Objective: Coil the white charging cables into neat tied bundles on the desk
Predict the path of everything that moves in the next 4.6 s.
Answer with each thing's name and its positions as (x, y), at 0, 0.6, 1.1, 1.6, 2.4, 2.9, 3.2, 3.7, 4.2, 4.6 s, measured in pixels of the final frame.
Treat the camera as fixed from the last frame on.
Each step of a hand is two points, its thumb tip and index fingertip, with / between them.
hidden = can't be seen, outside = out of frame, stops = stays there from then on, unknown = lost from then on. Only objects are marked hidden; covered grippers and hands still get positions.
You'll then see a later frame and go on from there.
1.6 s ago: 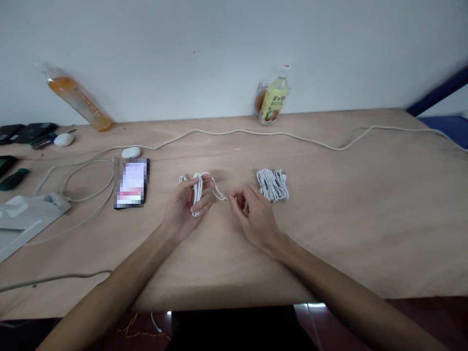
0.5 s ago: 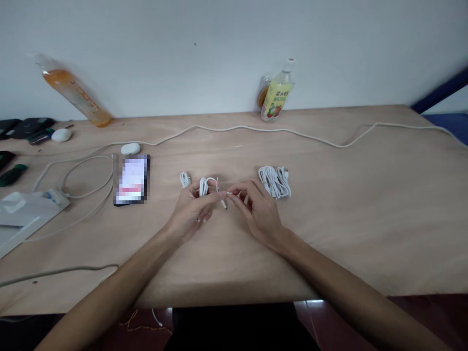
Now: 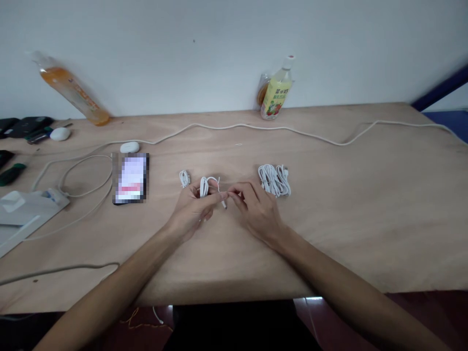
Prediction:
left hand: (234, 196)/(219, 190) (233, 197)/(218, 188) (233, 198)/(216, 187) (232, 197)/(222, 190) (231, 194)/(219, 187) (230, 194)/(219, 187) (231, 196)/(218, 186) (229, 193)/(217, 186) (215, 173)/(216, 187) (216, 171)/(214, 193)

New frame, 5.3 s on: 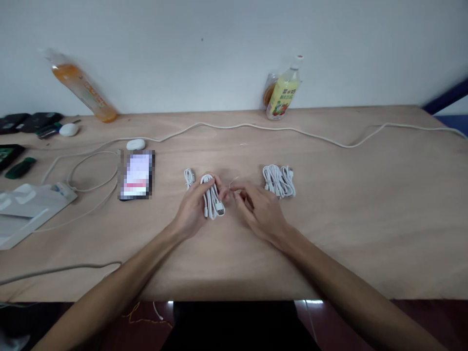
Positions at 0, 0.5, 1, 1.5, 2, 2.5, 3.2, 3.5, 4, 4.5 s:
white USB charging cable: (212, 199) (223, 192) (234, 198) (227, 191) (229, 193) (229, 196) (236, 198) (234, 195) (237, 197) (239, 201)
left hand: (223, 176)/(217, 186) (224, 177)/(215, 185) (246, 203)/(235, 194) (227, 179)/(222, 188) (234, 189)/(227, 178) (234, 192)/(234, 177) (238, 195)/(246, 186) (232, 187)/(241, 179) (241, 202)/(250, 191) (236, 197)/(234, 198)
right hand: (236, 194)/(228, 193) (229, 194)/(227, 189) (234, 190)/(239, 183) (235, 188)/(237, 179) (235, 188)/(234, 187) (231, 189)/(239, 193) (238, 182)/(243, 190) (238, 182)/(243, 190) (241, 181)/(248, 190) (225, 195)/(234, 190)

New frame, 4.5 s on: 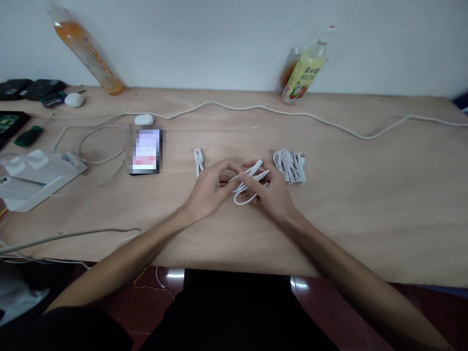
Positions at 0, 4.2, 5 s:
left hand: (247, 177)/(244, 178) (242, 213)/(251, 203) (243, 200)/(242, 190)
right hand: (236, 174)/(243, 170) (240, 174)/(247, 182) (245, 174)/(248, 182)

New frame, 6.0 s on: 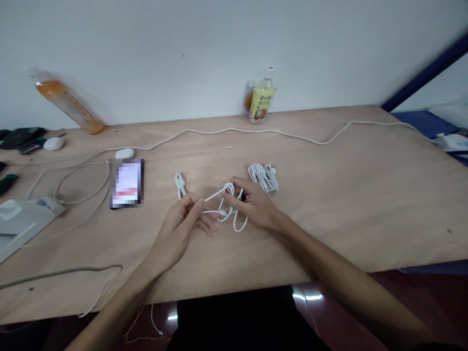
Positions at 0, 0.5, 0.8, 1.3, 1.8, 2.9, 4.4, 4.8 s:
white USB charging cable: (228, 204) (225, 203) (226, 202) (229, 198) (222, 191) (221, 191) (224, 190) (224, 185)
left hand: (209, 200)/(205, 212) (214, 207)/(212, 210) (211, 209)/(214, 210) (228, 185)/(225, 193) (215, 175)/(216, 184) (215, 178)/(202, 186) (211, 178)/(208, 178) (207, 172)/(203, 177)
right hand: (221, 195)/(229, 201) (219, 198)/(227, 202) (221, 195)/(228, 200) (219, 191)/(220, 189) (223, 188)/(224, 188) (225, 185)/(225, 186) (225, 183)/(229, 187) (232, 180)/(232, 174)

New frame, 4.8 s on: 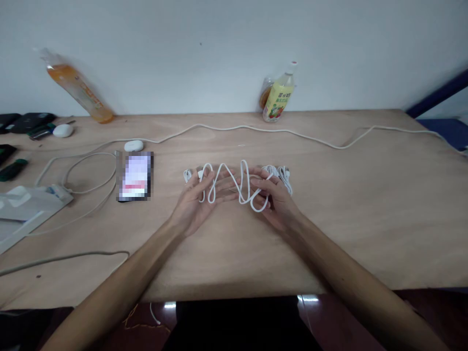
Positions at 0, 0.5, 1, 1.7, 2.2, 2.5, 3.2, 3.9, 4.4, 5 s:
white USB charging cable: (237, 185) (225, 185) (225, 186) (235, 195) (232, 193) (233, 194) (239, 198) (236, 198) (242, 197) (238, 198)
left hand: (220, 170)/(215, 175) (213, 172)/(206, 173) (211, 167)/(220, 175) (233, 182)/(235, 180) (233, 179)/(229, 180) (233, 180)/(226, 181) (242, 191)/(230, 194) (238, 184)/(223, 189) (244, 193)/(239, 187) (239, 188)/(230, 193)
right hand: (247, 180)/(246, 174) (238, 189)/(249, 182) (242, 182)/(246, 171) (236, 190)/(246, 195) (243, 180)/(237, 187) (247, 177)/(241, 188) (249, 174)/(251, 199) (248, 177)/(244, 198) (248, 176)/(244, 197) (240, 185)/(235, 195)

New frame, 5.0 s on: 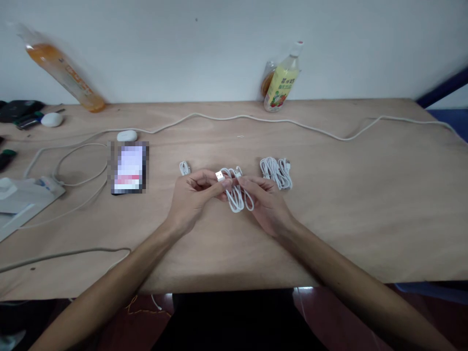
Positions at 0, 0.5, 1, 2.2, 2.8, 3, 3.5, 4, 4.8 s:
left hand: (236, 181)/(226, 186) (239, 182)/(233, 181) (238, 184)/(235, 180) (238, 186)/(238, 180) (238, 184)/(238, 180) (237, 185)/(238, 180) (235, 185)/(237, 182) stops

